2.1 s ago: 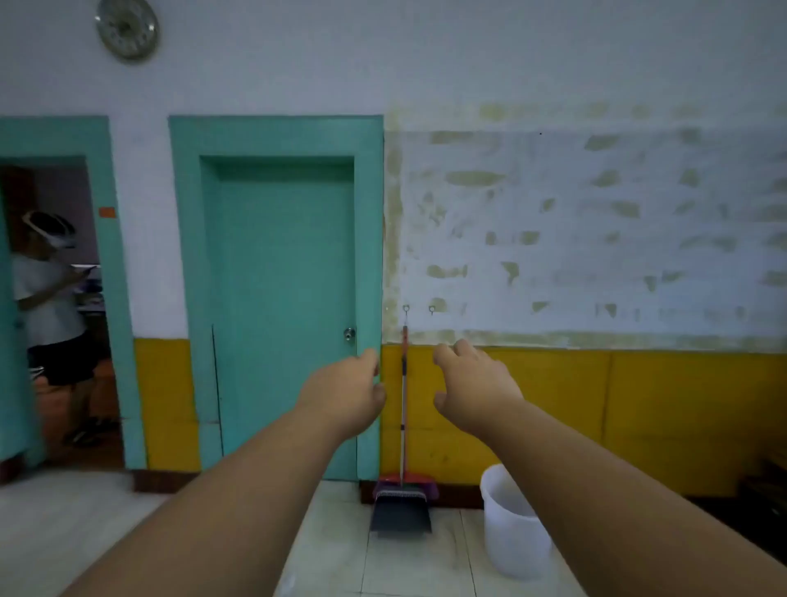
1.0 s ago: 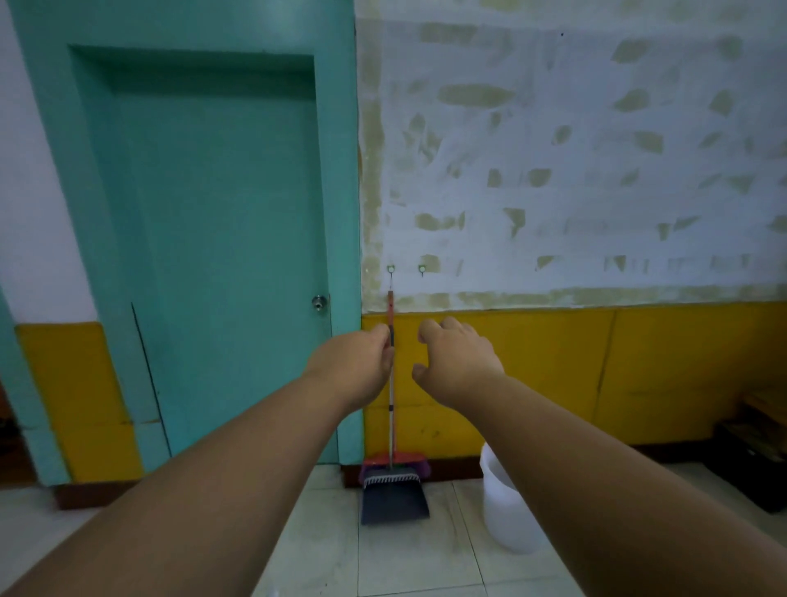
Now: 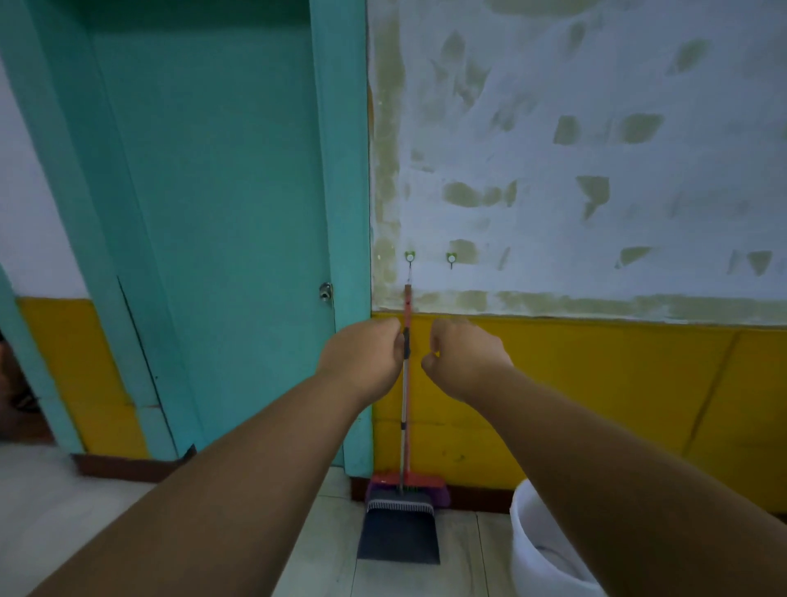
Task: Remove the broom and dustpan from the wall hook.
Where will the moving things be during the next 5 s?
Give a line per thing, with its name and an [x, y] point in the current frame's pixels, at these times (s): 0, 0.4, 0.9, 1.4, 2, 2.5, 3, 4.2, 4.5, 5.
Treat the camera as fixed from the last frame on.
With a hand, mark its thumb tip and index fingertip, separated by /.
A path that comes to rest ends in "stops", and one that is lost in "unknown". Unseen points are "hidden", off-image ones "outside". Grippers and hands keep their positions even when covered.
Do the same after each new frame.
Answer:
red broom with pink handle: [407, 481] [407, 481] [407, 481] [407, 481] [407, 481] [391, 339] [396, 337] [412, 343] [408, 353] [402, 361]
dark gray long-handled dustpan: [400, 529] [400, 529] [400, 529] [400, 529] [400, 529] [386, 350] [392, 347] [408, 354] [404, 365] [395, 372]
left hand: [402, 328]/[391, 348] [373, 287]/[370, 295] [395, 289]/[392, 289] [407, 283]/[406, 287] [406, 274]/[405, 276] [404, 276]/[405, 278] [408, 276]/[408, 280] [413, 282]/[411, 284] [410, 299]/[408, 301] [410, 319]/[407, 321]
right hand: [429, 349]/[434, 343] [400, 302]/[403, 301] [408, 295]/[409, 292] [425, 283]/[426, 286] [413, 275]/[417, 276] [410, 277]/[412, 278] [413, 279]/[414, 283] [420, 285]/[419, 289] [416, 301]/[416, 305] [415, 322]/[415, 325]

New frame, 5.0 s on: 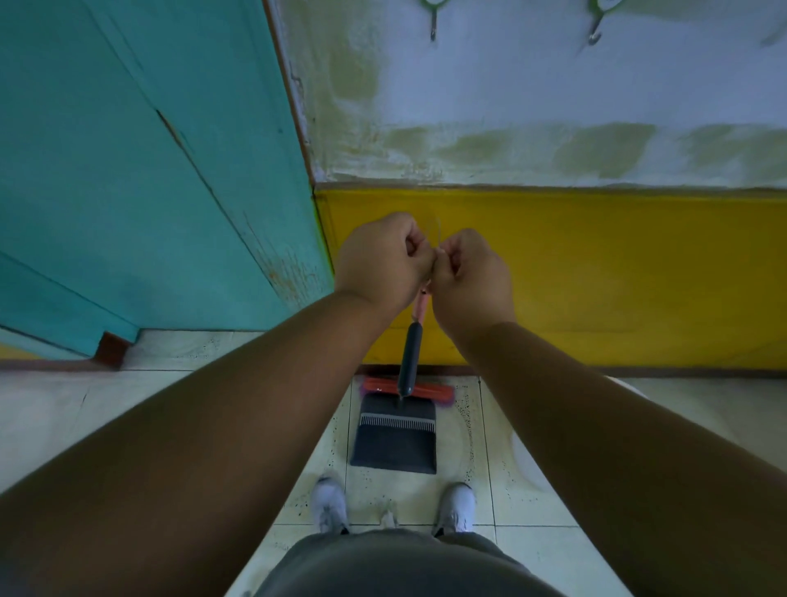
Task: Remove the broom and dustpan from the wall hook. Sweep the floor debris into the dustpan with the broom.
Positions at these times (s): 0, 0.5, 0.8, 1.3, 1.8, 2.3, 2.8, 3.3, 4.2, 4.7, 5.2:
red broom with pink handle: [412, 390] [430, 385] [435, 384] [453, 383] [406, 278] [421, 348] [470, 388] [460, 400] [512, 516] outside outside
dark gray long-handled dustpan: [396, 434] [406, 431] [405, 431] [415, 434] [418, 429] [425, 435] [432, 441] [394, 445] [422, 562] outside outside
left hand: [428, 241]/[419, 251] [423, 248]/[420, 267] [416, 308]/[412, 318] [455, 388]/[430, 391] [435, 387]/[416, 388] [465, 418]/[444, 417] [450, 432]/[434, 413] [411, 429]/[421, 406] [443, 519]/[438, 506] outside outside
right hand: [443, 249]/[441, 262] [430, 257]/[431, 271] [414, 291]/[421, 299] [398, 290]/[426, 311] [385, 288]/[412, 296] [393, 268]/[421, 275] [432, 308]/[455, 320] [444, 396]/[424, 400] outside outside outside

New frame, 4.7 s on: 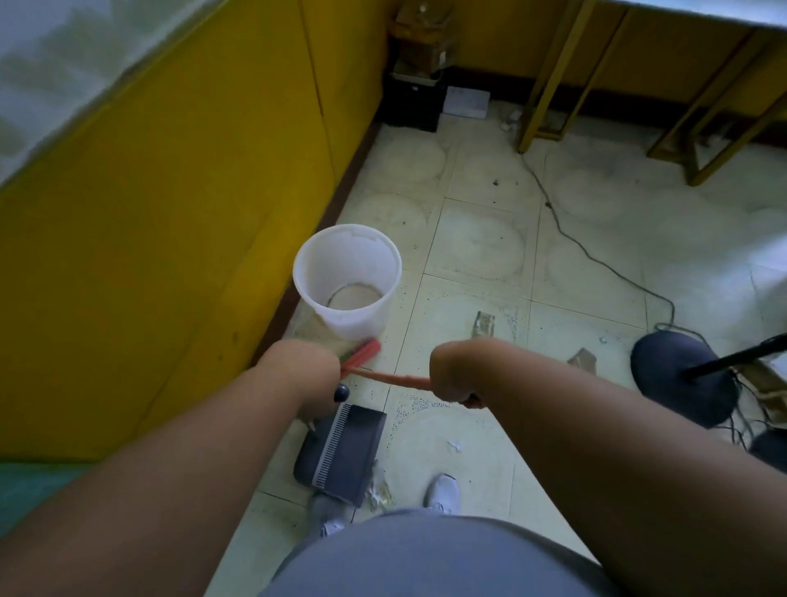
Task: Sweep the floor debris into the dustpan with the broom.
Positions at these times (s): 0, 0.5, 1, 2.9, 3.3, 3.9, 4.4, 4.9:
red broom with pink handle: [353, 362] [482, 311] [516, 255] hidden [603, 301] [539, 321] [738, 369] [771, 427]
dark gray long-handled dustpan: [342, 452] [461, 410] [486, 334] [603, 274] [532, 286] [465, 328] [610, 367] [677, 373]
small brown cardboard piece: [583, 359] [583, 359] [583, 359] [583, 359] [601, 315] [532, 345] [517, 404] [512, 427]
left hand: [327, 395]/[312, 393] [446, 351]/[429, 353] [475, 278]/[469, 274] [611, 222]/[597, 226] [571, 233]/[555, 235] [534, 252]/[521, 256] [701, 308]/[671, 307] [721, 319]/[704, 319]
right hand: [456, 382]/[456, 371] [570, 358]/[548, 331] [548, 337]/[547, 335] unknown

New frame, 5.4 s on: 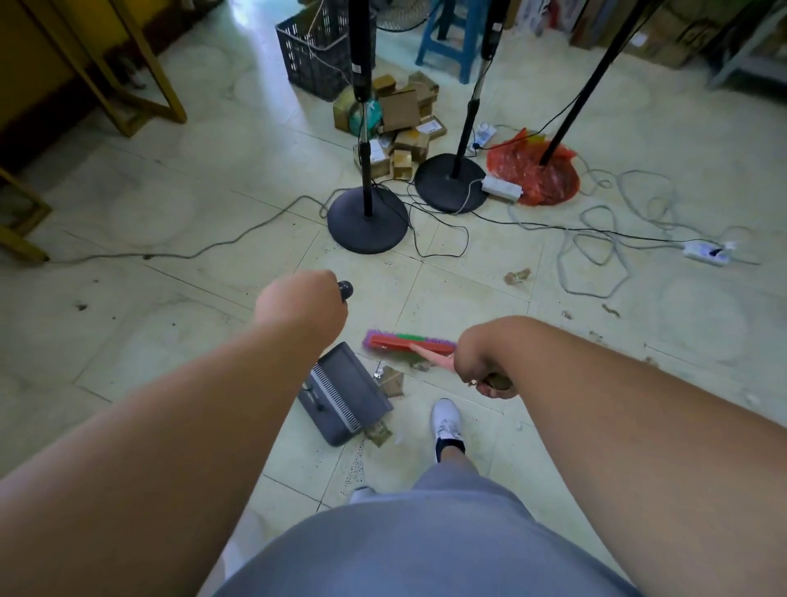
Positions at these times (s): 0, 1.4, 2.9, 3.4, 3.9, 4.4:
red broom with pink handle: [411, 345] [573, 177] [434, 313] [454, 283] [535, 203] [603, 202]
dark gray long-handled dustpan: [344, 394] [505, 242] [365, 390] [403, 323] [484, 253] [554, 214]
left hand: [330, 287]/[321, 296] [480, 186]/[468, 194] [355, 278]/[344, 290] [402, 215]/[391, 225] [485, 162]/[476, 166] [571, 157]/[556, 155]
right hand: [464, 368]/[457, 370] [587, 241]/[585, 240] [491, 333]/[508, 349] [537, 288]/[533, 295] [592, 244]/[605, 247] [629, 261]/[625, 269]

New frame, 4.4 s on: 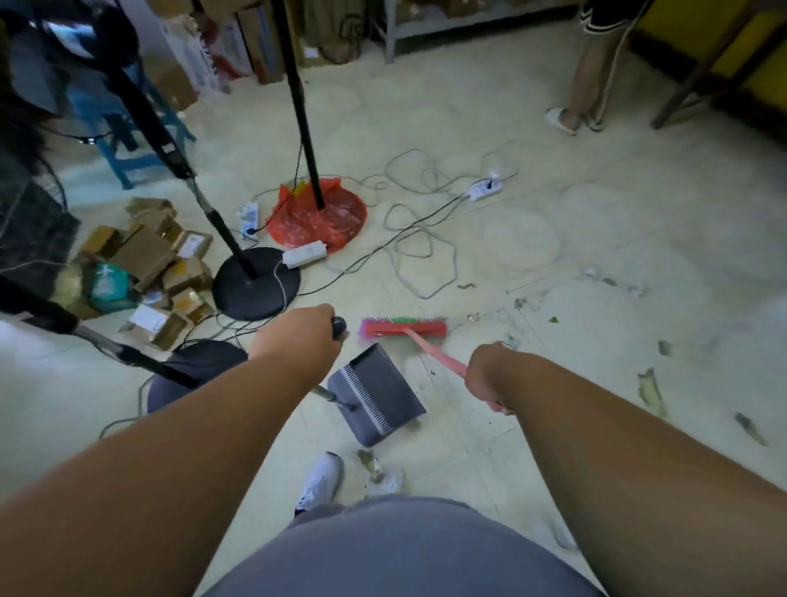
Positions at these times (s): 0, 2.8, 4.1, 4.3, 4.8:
red broom with pink handle: [405, 329] [303, 424] [569, 511] [591, 524] [465, 547]
dark gray long-handled dustpan: [375, 394] [245, 381] [385, 525] [420, 520] [364, 491]
left hand: [341, 322]/[325, 330] [306, 309]/[289, 315] [469, 468]/[451, 450] [487, 473]/[469, 454] [461, 490]/[446, 470]
right hand: [475, 385]/[476, 379] [345, 500]/[358, 508] outside outside outside

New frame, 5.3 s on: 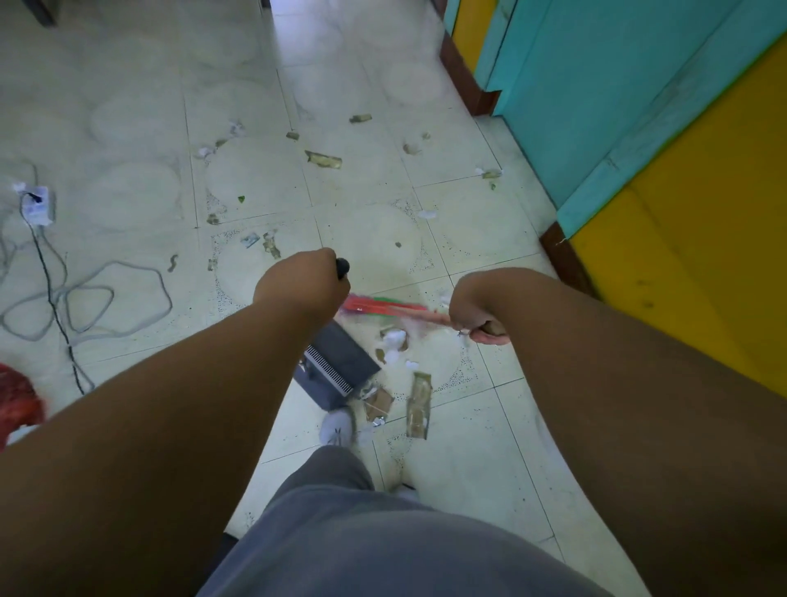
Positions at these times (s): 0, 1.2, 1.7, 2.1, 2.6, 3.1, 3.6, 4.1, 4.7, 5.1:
red broom with pink handle: [386, 308] [375, 265] [410, 335] [453, 273] [428, 276] [405, 279] [414, 279] [393, 285] [379, 299] [420, 328]
dark gray long-handled dustpan: [334, 367] [325, 310] [350, 397] [380, 365] [368, 310] [344, 308] [348, 302] [327, 306] [314, 299] [325, 301]
long strip of brown tape scrap: [419, 405] [419, 405] [419, 405] [419, 405] [419, 405] [419, 405] [419, 405] [419, 405] [370, 347] [375, 348]
left hand: [338, 265]/[326, 273] [338, 224]/[324, 236] [350, 282]/[336, 295] [369, 268]/[354, 280] [378, 237]/[367, 245] [377, 220]/[365, 228] [371, 221]/[357, 227] [354, 222]/[344, 229] [339, 222]/[323, 226] [351, 228]/[338, 234]
right hand: [463, 319]/[458, 329] [429, 293]/[436, 292] [508, 360]/[503, 375] [499, 349]/[500, 340] unknown

